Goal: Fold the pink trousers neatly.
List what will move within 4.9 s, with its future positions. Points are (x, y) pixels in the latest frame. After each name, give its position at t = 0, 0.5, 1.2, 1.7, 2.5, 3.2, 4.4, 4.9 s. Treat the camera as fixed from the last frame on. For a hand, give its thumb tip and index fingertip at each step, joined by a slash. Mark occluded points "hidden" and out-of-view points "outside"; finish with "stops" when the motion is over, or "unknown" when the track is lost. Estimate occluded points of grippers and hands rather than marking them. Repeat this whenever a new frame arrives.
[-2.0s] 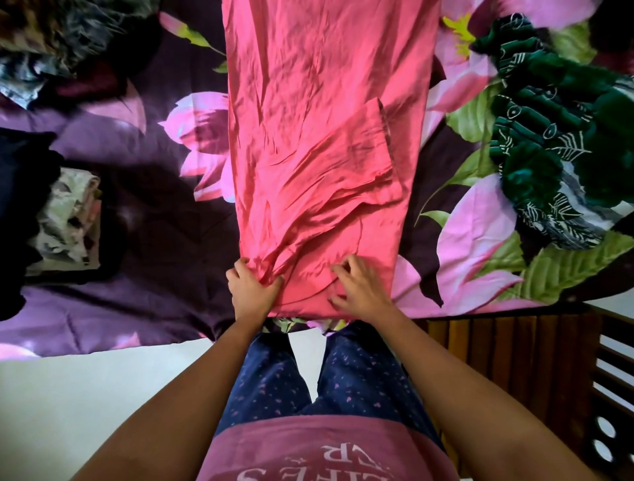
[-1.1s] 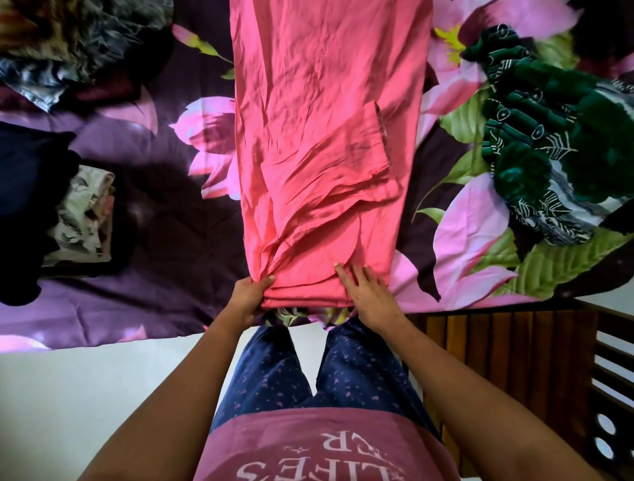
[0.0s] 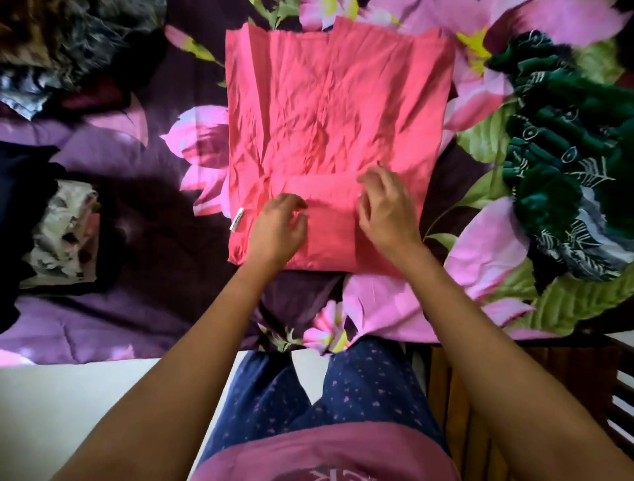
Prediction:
pink trousers: (335, 149) (333, 156) (328, 229) (328, 214) (326, 226) (318, 223) (268, 234) outside
left hand: (301, 219)/(301, 216) (291, 263)/(308, 219) (269, 282)/(292, 266) (299, 253)/(295, 209) (281, 278)/(305, 250) (287, 239)/(281, 221) (251, 242)/(227, 216) outside
right hand: (361, 204)/(359, 189) (355, 276)/(340, 229) (376, 290)/(353, 255) (340, 249)/(347, 211) (360, 278)/(328, 248) (347, 221)/(335, 196) (285, 203)/(280, 197) outside

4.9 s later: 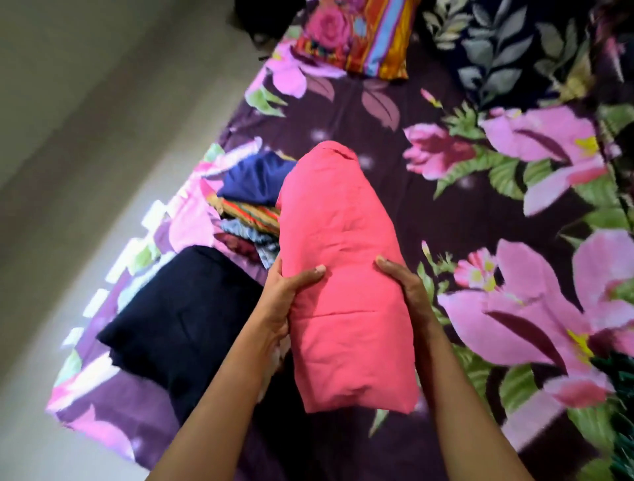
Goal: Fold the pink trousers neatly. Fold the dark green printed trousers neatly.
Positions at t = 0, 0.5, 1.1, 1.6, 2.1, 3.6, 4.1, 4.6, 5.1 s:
pink trousers: (347, 278) (281, 151) (278, 180) (267, 189) (266, 176) hidden hidden hidden hidden
dark green printed trousers: (623, 426) hidden hidden hidden hidden outside (599, 449) (578, 443) (599, 463)
left hand: (324, 276)/(315, 252) (253, 127)/(248, 128) (268, 182)/(259, 193) (268, 194)/(255, 186) (271, 191)/(265, 181) outside outside outside outside
right hand: (370, 264)/(366, 254) (320, 110)/(309, 132) (333, 148)/(324, 141) (279, 194)/(285, 196) (289, 194)/(289, 180) outside outside outside outside

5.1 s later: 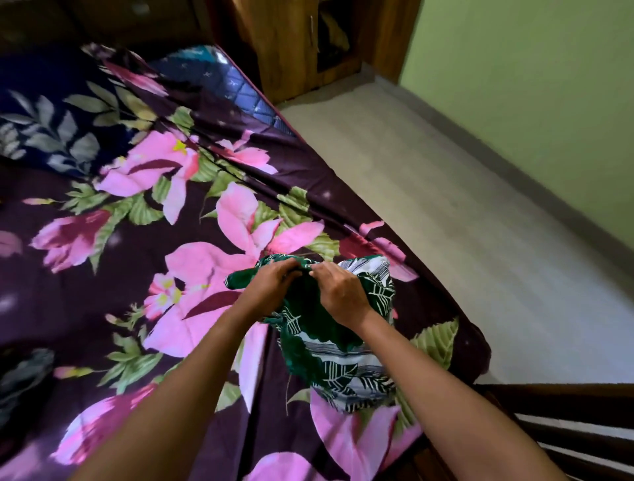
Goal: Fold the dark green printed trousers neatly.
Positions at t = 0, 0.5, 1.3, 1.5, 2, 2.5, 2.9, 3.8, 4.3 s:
dark green printed trousers: (325, 325) (28, 414) outside outside outside outside outside outside outside
left hand: (294, 271)/(295, 270) outside unknown
right hand: (310, 269)/(307, 267) outside outside unknown

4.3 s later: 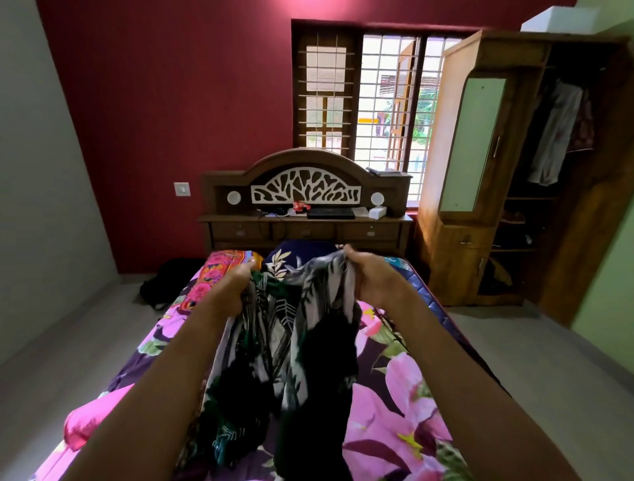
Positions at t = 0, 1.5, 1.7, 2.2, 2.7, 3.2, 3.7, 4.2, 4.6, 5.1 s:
dark green printed trousers: (287, 362) (298, 368) (303, 366) (312, 348) (305, 348) (304, 355) (316, 370) (304, 367) (310, 369) (315, 413)
left hand: (254, 254)/(275, 276) (285, 234)/(305, 247) (256, 225)/(278, 234) (237, 233)/(252, 242) (237, 243)/(255, 247) (242, 260)/(255, 261) (245, 269)/(253, 270) (242, 260)/(250, 269) (244, 271)/(251, 278) (260, 322)/(244, 313)
right hand: (339, 249)/(325, 260) (333, 344)/(330, 365) (356, 291)/(357, 292) (424, 257)/(399, 261) (393, 272)/(384, 269) (384, 283)/(370, 281) (406, 275)/(415, 266) (415, 276)/(395, 277) (408, 258)/(390, 264) (403, 313)/(410, 300)

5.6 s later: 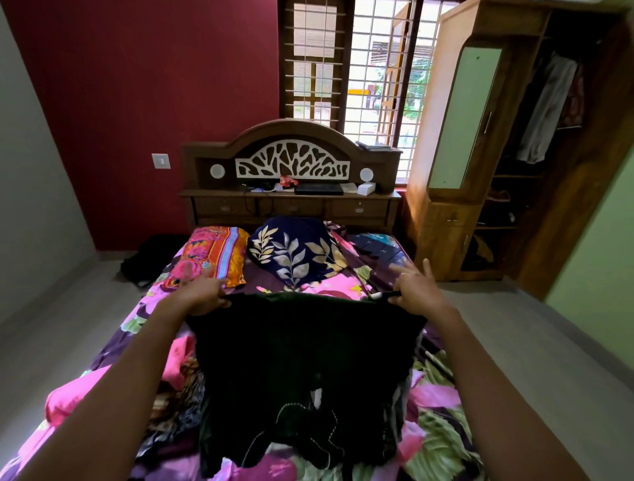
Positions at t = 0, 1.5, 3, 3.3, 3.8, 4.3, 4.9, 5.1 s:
dark green printed trousers: (305, 377) (279, 350) (363, 324) (357, 325) (357, 325) (360, 325) (355, 323) (373, 320)
left hand: (236, 308)/(222, 309) (247, 269)/(294, 259) (289, 303)/(294, 295) (277, 276)/(271, 279) (270, 291)/(254, 279) (303, 287)/(296, 276) (246, 260)/(250, 264) (259, 252)/(261, 263)
right hand: (389, 302)/(394, 297) (338, 312)/(340, 296) (400, 199)/(409, 181) (406, 205)/(416, 188) (422, 207)/(434, 191) (393, 203)/(397, 188) (432, 201)/(437, 186) (407, 191)/(410, 177)

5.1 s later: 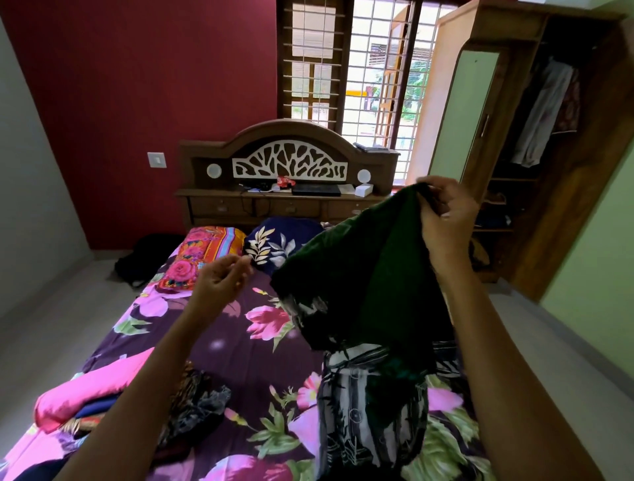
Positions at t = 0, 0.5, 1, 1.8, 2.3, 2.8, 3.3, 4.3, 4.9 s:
dark green printed trousers: (371, 327) (345, 351) (320, 338) (315, 341) (310, 318) (319, 229) (317, 358) outside (312, 452)
left hand: (255, 257)/(257, 268) (320, 284)/(310, 242) (255, 249)/(258, 243) (248, 243)/(236, 230) (264, 236)/(264, 234) (276, 203)/(274, 194) (264, 426)/(268, 406) outside outside
right hand: (407, 197)/(410, 182) (336, 222)/(343, 206) (403, 207)/(409, 195) (397, 233)/(402, 236) (381, 227)/(381, 234) (389, 194)/(385, 193) (384, 395)/(388, 396) outside outside

